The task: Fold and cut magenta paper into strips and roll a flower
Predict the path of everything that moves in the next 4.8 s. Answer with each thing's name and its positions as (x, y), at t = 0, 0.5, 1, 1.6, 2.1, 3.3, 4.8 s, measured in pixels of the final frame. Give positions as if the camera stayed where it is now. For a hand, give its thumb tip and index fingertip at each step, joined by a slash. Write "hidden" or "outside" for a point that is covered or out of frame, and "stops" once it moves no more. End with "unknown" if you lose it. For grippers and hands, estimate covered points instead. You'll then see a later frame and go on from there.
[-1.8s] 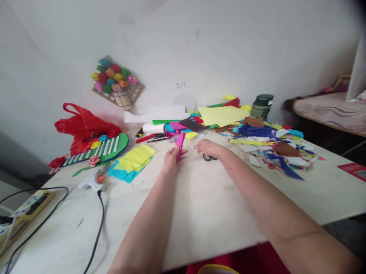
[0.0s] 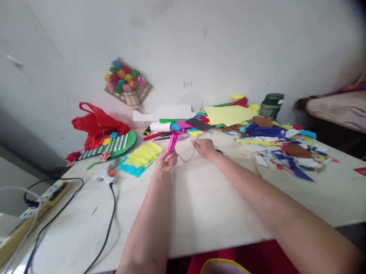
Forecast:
folded magenta paper: (173, 144) (174, 145) (183, 149) (185, 152) (183, 152) (185, 154) (196, 166)
thin pale lilac ribbon: (186, 160) (186, 167) (186, 166) (191, 170) (190, 165) (191, 161) (194, 164)
left hand: (170, 144)/(172, 150) (173, 147)/(175, 151) (181, 149)/(182, 153) (184, 153)/(184, 158) (182, 151)/(186, 153) (185, 153)/(185, 157) (195, 166)/(193, 169)
right hand: (192, 142)/(195, 147) (196, 151)/(194, 148) (188, 156)/(181, 151) (187, 161)/(186, 163) (188, 159)/(189, 158) (189, 154)/(193, 155) (196, 158)/(198, 157)

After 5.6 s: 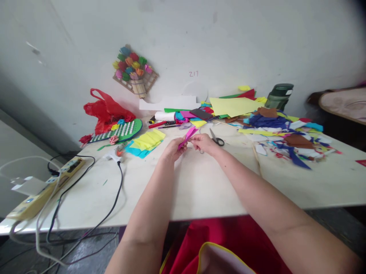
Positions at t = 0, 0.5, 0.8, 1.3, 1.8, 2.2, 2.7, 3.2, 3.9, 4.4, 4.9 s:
folded magenta paper: (188, 138) (189, 137) (189, 135) (190, 136) (190, 135) (190, 135) (187, 136) (184, 136) (186, 137) (190, 144) (197, 150)
thin pale lilac ribbon: (199, 150) (200, 151) (199, 150) (198, 150) (198, 150) (197, 150) (197, 150) (188, 145) (187, 144) (191, 141) (195, 145)
left hand: (186, 137)/(186, 140) (189, 136)/(186, 142) (189, 135)/(186, 141) (190, 136)/(188, 141) (191, 136)/(188, 141) (190, 136)/(188, 142) (187, 137)/(186, 140) (184, 136)/(182, 140) (185, 138)/(183, 142) (188, 144)/(186, 148) (196, 151)/(189, 155)

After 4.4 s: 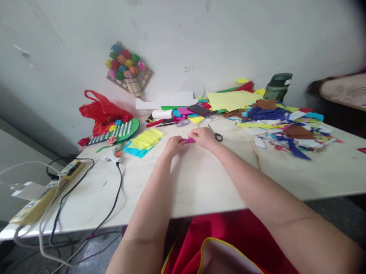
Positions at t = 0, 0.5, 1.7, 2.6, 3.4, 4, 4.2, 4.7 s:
folded magenta paper: (188, 141) (195, 146) (185, 130) (183, 134) (186, 130) stops
left hand: (186, 141)/(184, 145) (194, 147)/(187, 152) (184, 134)/(183, 134) (184, 135)/(183, 138) (186, 132)/(183, 128) (186, 130)/(185, 130) stops

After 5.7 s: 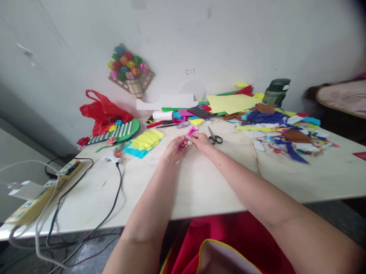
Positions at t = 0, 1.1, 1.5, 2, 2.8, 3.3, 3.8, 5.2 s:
thin pale lilac ribbon: (189, 142) (189, 142) (188, 142) (189, 142) (191, 143) (193, 141) (191, 143) (203, 128)
left hand: (185, 137)/(186, 138) (186, 135)/(186, 139) (188, 139)/(188, 140) (183, 136)/(186, 138) (188, 142)/(187, 141) (186, 141)/(186, 140) (189, 142)/(186, 141) (195, 134)/(194, 135)
right hand: (186, 135)/(189, 141) (185, 136)/(190, 141) (186, 137)/(190, 143) (185, 136)/(189, 142) (190, 139)/(190, 141) (188, 139)/(190, 143) (189, 139)/(192, 142) (210, 124)/(209, 125)

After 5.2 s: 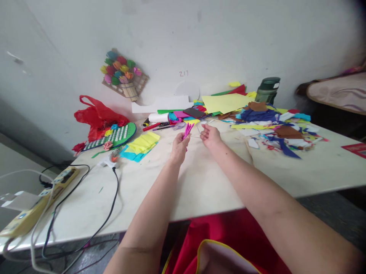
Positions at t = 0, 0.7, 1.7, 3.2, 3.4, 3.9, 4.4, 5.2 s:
folded magenta paper: (186, 133) (177, 136) (178, 140) (186, 138) (192, 138) (209, 140) (212, 139) (188, 141)
thin pale lilac ribbon: (198, 129) (189, 130) (186, 134) (193, 136) (199, 133) stops
left hand: (190, 135)/(190, 136) (181, 137)/(180, 137) (177, 140)/(178, 139) (192, 138)/(190, 136) (196, 139)/(196, 139) (212, 143)/(209, 148) (214, 142)/(210, 148) (187, 134)/(192, 135)
right hand: (205, 125)/(204, 125) (196, 126)/(195, 129) (188, 131)/(188, 132) (193, 133)/(194, 132) (197, 131)/(201, 130) (202, 126)/(202, 126) (202, 126)/(203, 127) (202, 129)/(204, 129)

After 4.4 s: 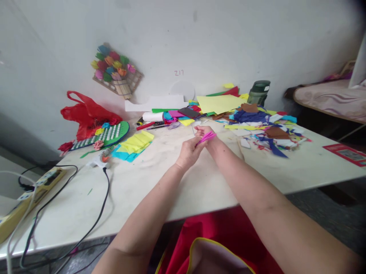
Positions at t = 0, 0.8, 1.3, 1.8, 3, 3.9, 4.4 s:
folded magenta paper: (205, 139) (182, 141) (175, 141) (173, 142) stops
thin pale lilac ribbon: (194, 131) (192, 132) (189, 135) (186, 138) (171, 142) (176, 144) (175, 144)
left hand: (207, 142)/(204, 147) (181, 134)/(186, 135) (176, 135)/(180, 136) (174, 136)/(176, 139) (172, 138)/(168, 141) (176, 136)/(170, 141) (176, 136)/(171, 140)
right hand: (196, 126)/(198, 127) (197, 129)/(198, 129) (199, 128)/(198, 128) (196, 125)/(198, 127) (172, 143)/(172, 148) (179, 147)/(178, 149) (177, 146)/(176, 148)

